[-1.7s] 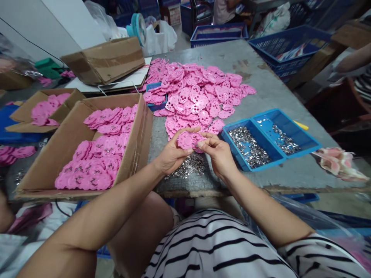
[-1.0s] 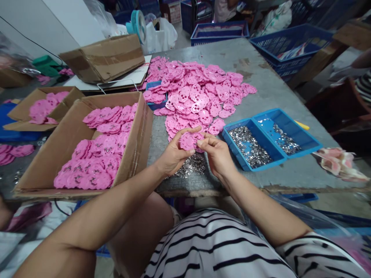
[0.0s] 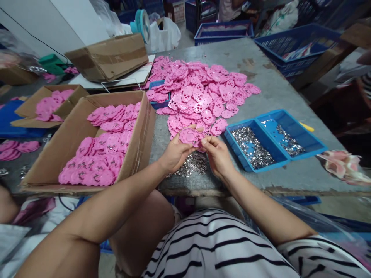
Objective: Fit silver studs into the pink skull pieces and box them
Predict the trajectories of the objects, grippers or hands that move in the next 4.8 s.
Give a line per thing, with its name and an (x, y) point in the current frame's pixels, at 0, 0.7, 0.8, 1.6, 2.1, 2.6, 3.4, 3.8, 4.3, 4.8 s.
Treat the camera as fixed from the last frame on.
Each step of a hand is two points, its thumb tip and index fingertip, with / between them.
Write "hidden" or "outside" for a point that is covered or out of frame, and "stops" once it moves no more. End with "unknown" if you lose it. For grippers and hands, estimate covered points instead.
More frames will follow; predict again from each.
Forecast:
left hand: (198, 144)/(195, 122) (195, 151)/(194, 131) (194, 151)/(194, 133) (189, 143)/(188, 139) (188, 143)/(190, 138) (188, 144)/(191, 140) (190, 146)/(192, 141) (190, 146)/(192, 141) (193, 147)/(195, 143) (197, 149)/(196, 143)
right hand: (200, 139)/(203, 145) (245, 150)/(243, 151) (243, 148)/(243, 150) (249, 142)/(246, 144) (249, 138)/(247, 139) (248, 135)/(248, 137) (247, 140)/(244, 142) (242, 139)/(242, 139) (234, 141)/(233, 138) (211, 146)/(210, 142)

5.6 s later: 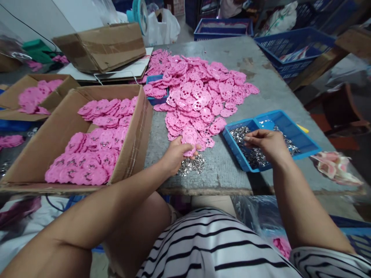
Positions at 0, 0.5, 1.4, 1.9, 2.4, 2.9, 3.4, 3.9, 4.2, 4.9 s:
pink plastic skull piece: (190, 141) (188, 140) (189, 138) (191, 138) (192, 135) (191, 135) (191, 134) (190, 134) (191, 136) (189, 138)
left hand: (195, 147)/(194, 141) (195, 146)/(193, 140) (205, 145)/(193, 139) (202, 144)/(194, 138) (192, 133)/(197, 122) (191, 135)/(195, 121) (192, 136)/(193, 120) (193, 137)/(194, 121) (199, 144)/(195, 124) (198, 145)/(193, 135)
right hand: (237, 138)/(245, 138) (265, 126)/(273, 131) (193, 142)/(200, 147) (194, 143)/(201, 145) (197, 138)/(200, 143) (198, 139)/(200, 144) (196, 138)/(199, 144) (193, 140)/(198, 141) (217, 132)/(220, 131) (239, 137)/(241, 139)

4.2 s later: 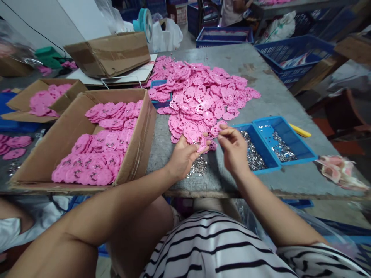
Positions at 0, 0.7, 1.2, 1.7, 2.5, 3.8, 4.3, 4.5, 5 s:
pink plastic skull piece: (195, 138) (192, 141) (197, 144) (199, 146) (200, 148) stops
small silver stud: hidden hidden (208, 145) (201, 148) (201, 150) (200, 151) hidden hidden hidden
left hand: (202, 146)/(198, 127) (201, 148)/(196, 137) (199, 140)/(203, 138) (191, 130)/(209, 130) (196, 129)/(214, 135) (195, 129)/(214, 138) (208, 156)/(206, 144) stops
right hand: (220, 135)/(223, 134) (241, 140)/(243, 142) (208, 144)/(214, 149) (200, 146)/(204, 151) (198, 148)/(207, 153) (198, 149)/(207, 148) unknown

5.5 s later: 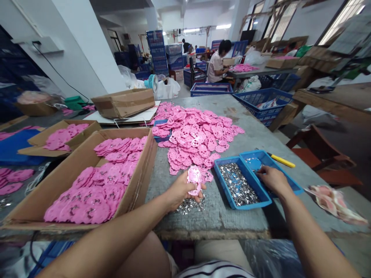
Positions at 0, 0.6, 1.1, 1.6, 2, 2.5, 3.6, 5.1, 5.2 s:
pink plastic skull piece: (194, 180) (194, 181) (195, 179) (200, 177) (200, 180) (189, 177) (188, 172) (185, 167) (185, 167)
left hand: (202, 188)/(199, 177) (201, 188)/(198, 176) (203, 187)/(198, 175) (216, 184)/(200, 173) (219, 187)/(199, 171) (203, 182)/(187, 170) (195, 179)/(187, 167) (190, 179)/(185, 167) (190, 179)/(185, 166)
right hand: (258, 173)/(256, 176) (258, 171)/(254, 172) (253, 167)/(256, 170) (216, 185)/(211, 184) (209, 191)/(210, 189) (202, 187)/(199, 183) (190, 180)/(195, 178) unknown

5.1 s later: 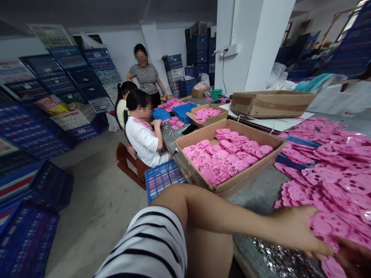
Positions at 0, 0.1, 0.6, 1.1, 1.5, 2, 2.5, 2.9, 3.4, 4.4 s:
pink plastic skull piece: (332, 236) (331, 234) (326, 229) (320, 228) (330, 238) (332, 245) (330, 249) (329, 247) (330, 245) (237, 122)
left hand: (333, 260)/(329, 234) (333, 260)/(327, 232) (326, 250)/(327, 232) (335, 254)/(325, 227) (334, 255)/(347, 240) (333, 253)/(355, 247) (331, 258)/(354, 251) (331, 258)/(351, 249) (345, 266)/(352, 248) (237, 131)/(238, 123)

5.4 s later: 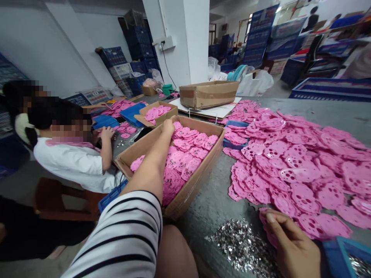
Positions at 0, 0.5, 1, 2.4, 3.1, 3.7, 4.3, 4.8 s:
pink plastic skull piece: hidden hidden hidden (235, 202) (235, 193) (234, 197) (237, 199) (238, 202)
left hand: (173, 124)/(173, 124) (181, 125)/(179, 126) (246, 169)/(247, 165) (239, 191)/(246, 200) (235, 182)/(246, 188) (238, 187)/(243, 195) (241, 190)/(248, 197) (244, 194)/(248, 201)
right hand: (263, 214)/(263, 215) (266, 214)/(264, 220) (265, 214)/(261, 218) (277, 210)/(274, 207) (246, 215)/(240, 210) (248, 215)/(241, 213) (244, 216)/(237, 213) (244, 216)/(241, 217)

